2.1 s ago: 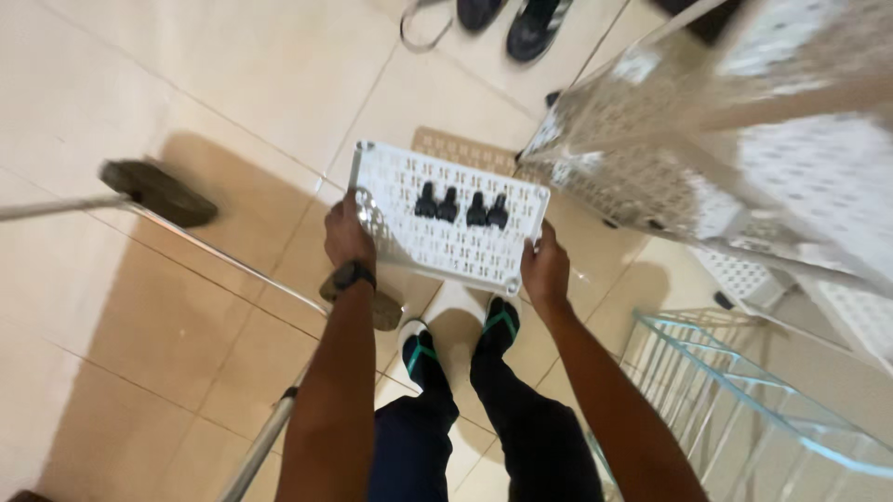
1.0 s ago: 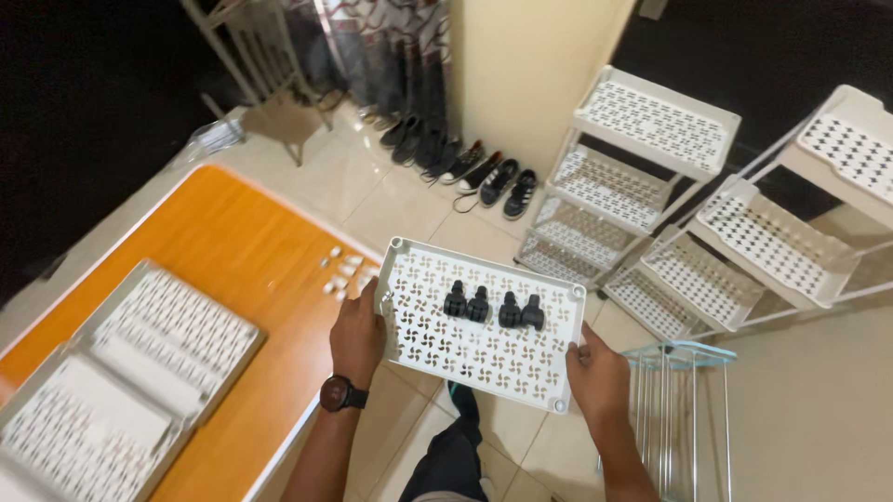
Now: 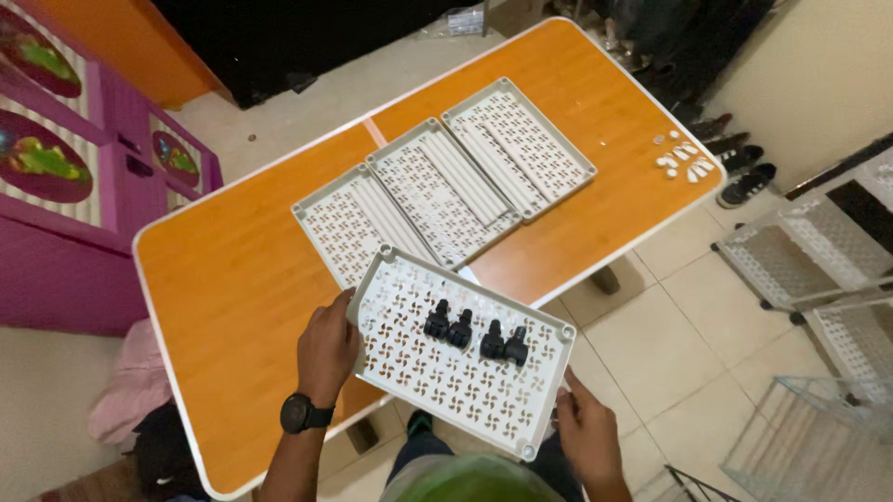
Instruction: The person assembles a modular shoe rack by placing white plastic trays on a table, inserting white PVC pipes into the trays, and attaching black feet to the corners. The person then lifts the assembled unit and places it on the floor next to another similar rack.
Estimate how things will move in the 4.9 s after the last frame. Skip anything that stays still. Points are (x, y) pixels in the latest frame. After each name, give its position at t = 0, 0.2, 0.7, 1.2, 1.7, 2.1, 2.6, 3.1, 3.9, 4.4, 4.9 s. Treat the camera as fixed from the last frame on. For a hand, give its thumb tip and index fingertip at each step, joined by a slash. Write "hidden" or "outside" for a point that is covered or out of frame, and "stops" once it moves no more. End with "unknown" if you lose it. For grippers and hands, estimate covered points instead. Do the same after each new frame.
white perforated plastic tray: (460, 351) (383, 362) (298, 347) (285, 324) (302, 310) (308, 301) (307, 301) (307, 294) (297, 283) stops
black caster wheel: (515, 347) (515, 347) (515, 347) (515, 347) (515, 347) (515, 347) (515, 347) (515, 347) (343, 315) (345, 330) (359, 302)
left hand: (351, 323)/(353, 288) (279, 339)/(283, 307) (217, 310)/(226, 287) (232, 279)/(242, 261) (249, 264)/(262, 245) (259, 255)/(271, 236) (257, 252)/(271, 234) (254, 251)/(262, 222) (340, 387)/(331, 368) (351, 375)/(340, 355) (371, 365)/(363, 346)
right hand: (561, 391)/(564, 366) (485, 402)/(491, 373) (372, 420)/(380, 383) (335, 421)/(350, 373) (346, 407)/(368, 367) (354, 384)/(374, 355) (365, 378)/(378, 353) (374, 377)/(383, 364) (355, 328)/(356, 306) (358, 345)/(355, 326) (368, 312)/(366, 292)

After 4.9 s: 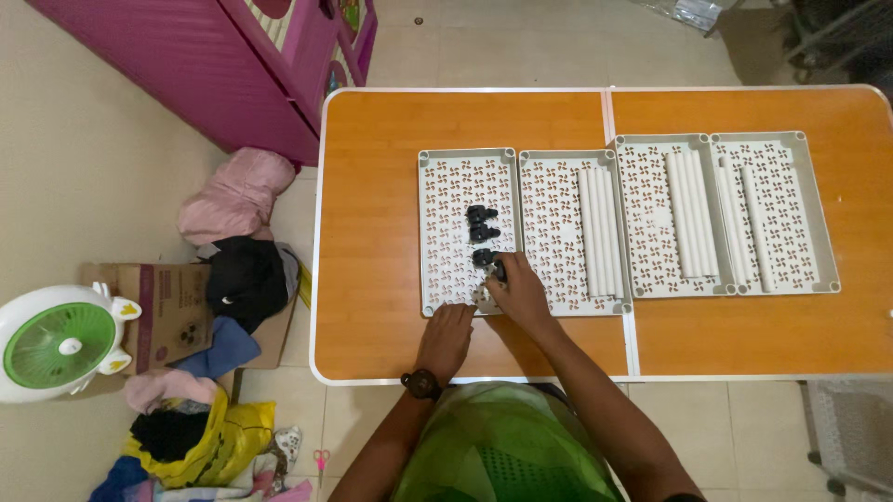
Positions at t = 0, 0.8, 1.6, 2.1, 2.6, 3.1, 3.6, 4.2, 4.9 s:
black caster wheel: (497, 271) (459, 279) (373, 244) (376, 236) stops
black caster wheel: (483, 258) (483, 258) (483, 258) (483, 258) (472, 254) (474, 263) (421, 276) (346, 247) (347, 236)
left hand: (470, 329)/(472, 308) (457, 312)/(447, 270) (378, 265)/(364, 233) (377, 262)/(361, 227) (426, 274)/(424, 253) (466, 288)/(463, 257) (424, 300)/(408, 264) (350, 262)/(338, 236) (346, 255)/(315, 225)
right hand: (491, 278)/(497, 258) (454, 296)/(465, 271) (386, 248)/(391, 234) (388, 238)/(394, 237) (491, 266)/(490, 244) (477, 277)/(486, 262) (430, 288)/(438, 280) (355, 263)/(345, 259) (384, 270)/(380, 255)

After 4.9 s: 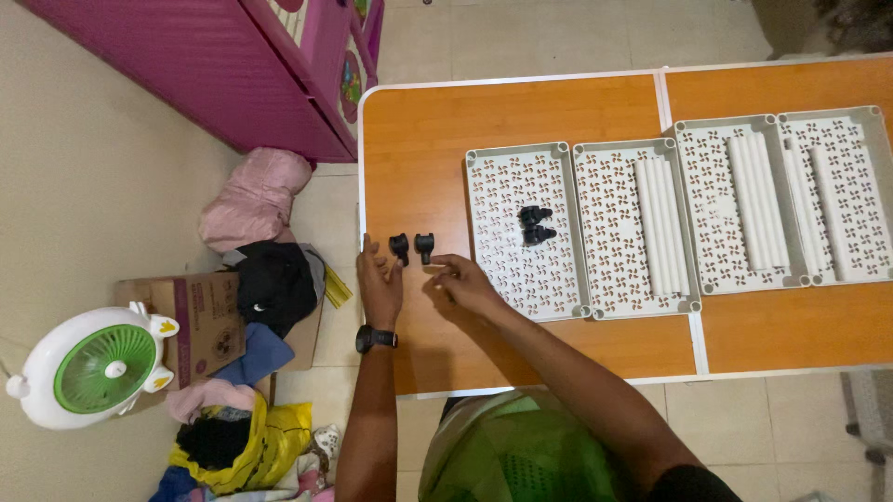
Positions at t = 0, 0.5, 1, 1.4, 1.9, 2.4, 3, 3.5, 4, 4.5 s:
black caster wheel: (539, 236) (531, 233) (526, 252) (470, 278) (411, 280) (396, 281) stops
black caster wheel: (533, 216) (533, 216) (533, 216) (533, 216) (533, 216) (533, 216) (531, 215) (522, 229) (459, 278) (425, 279)
left hand: (399, 263)/(366, 234) (509, 271)/(503, 244) (523, 272)/(514, 237) (469, 295)/(458, 267) (413, 294)/(400, 274) (400, 294)/(386, 275) (482, 255)/(475, 239) (516, 249)/(509, 222) (457, 290)/(445, 264) (423, 298)/(414, 272)
right hand: (438, 277)/(431, 261) (545, 231)/(543, 217) (528, 261)/(535, 262) (474, 285)/(479, 274) (422, 281)/(426, 274) (414, 284)/(414, 278) (548, 215)/(548, 195) (526, 231)/(532, 224) (467, 278)/(471, 276) (438, 282)/(435, 276)

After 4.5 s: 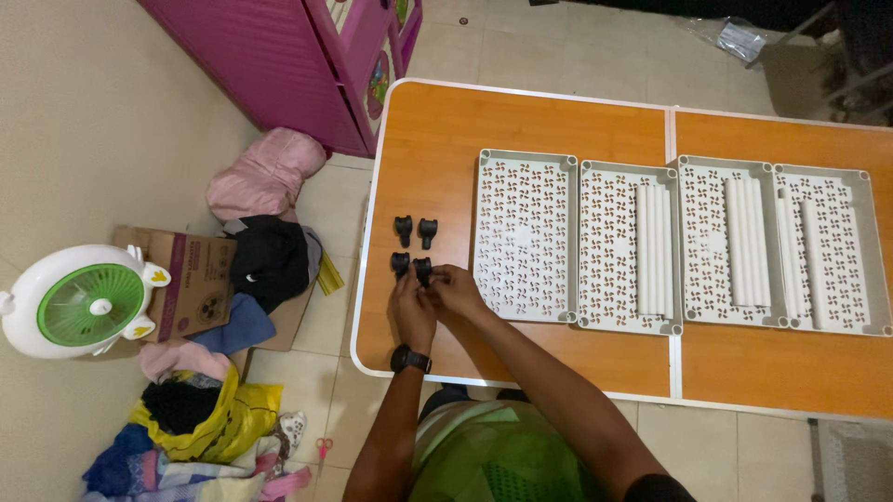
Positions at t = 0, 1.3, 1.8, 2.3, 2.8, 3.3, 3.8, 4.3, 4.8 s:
white perforated plastic tray: (525, 237) (518, 230) (515, 224) (489, 253) (503, 253) stops
black caster wheel: (423, 271) (420, 272) (420, 272) (420, 272) (420, 272) (420, 272) (420, 272) (433, 292) (538, 346)
left hand: (417, 290)/(412, 263) (487, 320)/(488, 312) (466, 325)/(467, 320) (485, 350)/(491, 342) (456, 354)/(438, 320) (438, 338)/(440, 311) (437, 294)/(421, 292) (421, 310)/(414, 305) (514, 354)/(511, 341)
right hand: (433, 280)/(431, 274) (543, 325)/(533, 315) (577, 291)/(589, 269) (532, 293)/(527, 289) (541, 288)/(546, 279) (537, 292)/(555, 277) (545, 321)/(567, 300) (529, 313)/(542, 287) (541, 345)/(534, 335)

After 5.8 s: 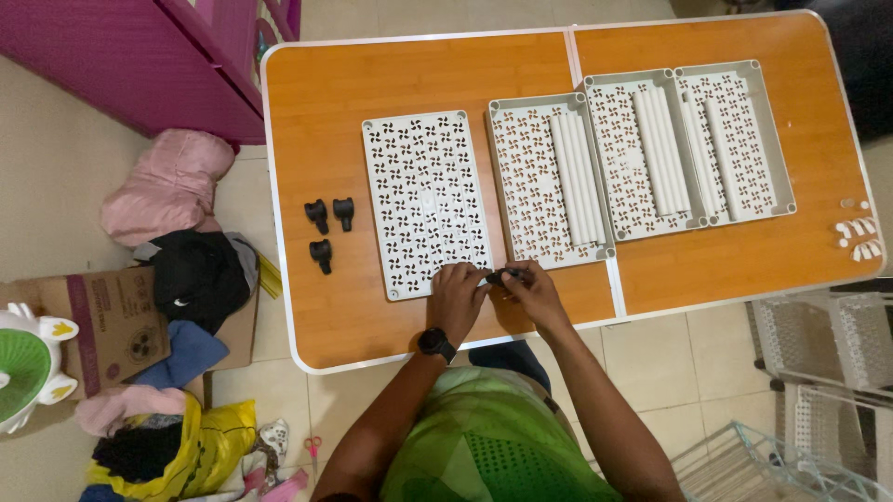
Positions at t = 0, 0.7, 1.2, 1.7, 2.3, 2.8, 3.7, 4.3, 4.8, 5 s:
black caster wheel: (321, 254) (321, 254) (321, 254) (321, 254) (321, 254) (312, 256) (376, 300) (376, 298) (370, 301) (365, 302)
black caster wheel: (507, 278) (505, 279) (506, 281) (502, 282) (488, 279) stops
left hand: (488, 287)/(488, 272) (487, 292)/(488, 277) (484, 294)/(488, 281) (483, 296)/(487, 285) (391, 283)/(386, 275) (333, 265)/(314, 263) (390, 302)/(386, 286) (388, 302)/(385, 285) (389, 303)/(387, 290) (389, 305)/(386, 296)
right hand: (506, 276)/(507, 269) (496, 281)/(497, 272) (494, 285)/(496, 272) (493, 286)/(498, 271) (512, 273)/(531, 252) (484, 289)/(496, 266) (404, 290)/(401, 282) (401, 288)/(399, 283) (399, 293)/(401, 285) (398, 296)/(398, 288)

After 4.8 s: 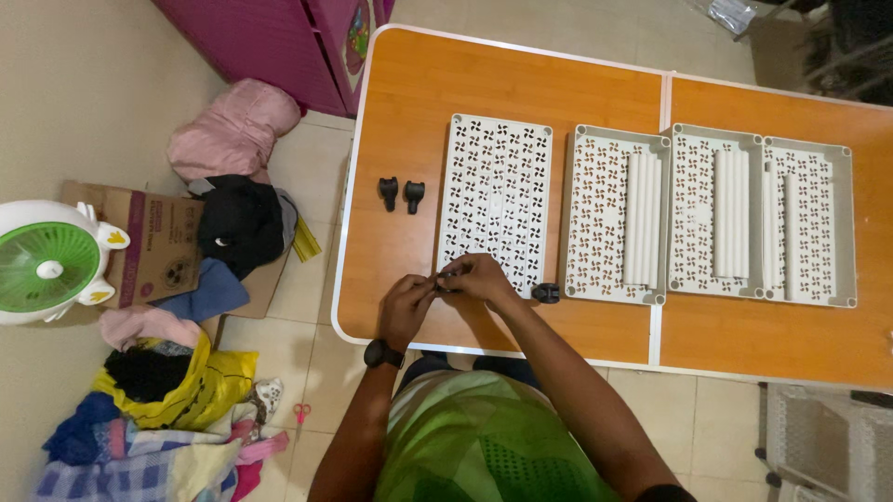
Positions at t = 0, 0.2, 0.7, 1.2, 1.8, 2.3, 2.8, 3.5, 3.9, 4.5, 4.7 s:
white perforated plastic tray: (494, 205) (494, 205) (494, 205) (494, 205) (494, 205) (486, 205) (482, 225) (450, 260) (440, 269) stops
black caster wheel: (442, 283) (439, 283) (434, 282) (428, 278) (416, 278) stops
left hand: (433, 292)/(433, 279) (432, 294)/(431, 285) (431, 297)/(430, 291) (431, 294)/(429, 286) (431, 295)/(420, 269) (426, 293)/(420, 272) (393, 287)/(395, 263) (349, 301)/(341, 286) (346, 300)/(345, 276) (340, 265)/(345, 242) (335, 265)/(332, 243)
right hand: (441, 285)/(444, 278) (440, 288)/(441, 281) (440, 290)/(440, 284) (440, 287)/(441, 281) (519, 209)/(525, 196) (524, 221)/(545, 207) (509, 255)/(534, 226) (528, 257)/(551, 232) (524, 280)/(536, 276) (511, 306)/(532, 310) (509, 277)/(525, 282)

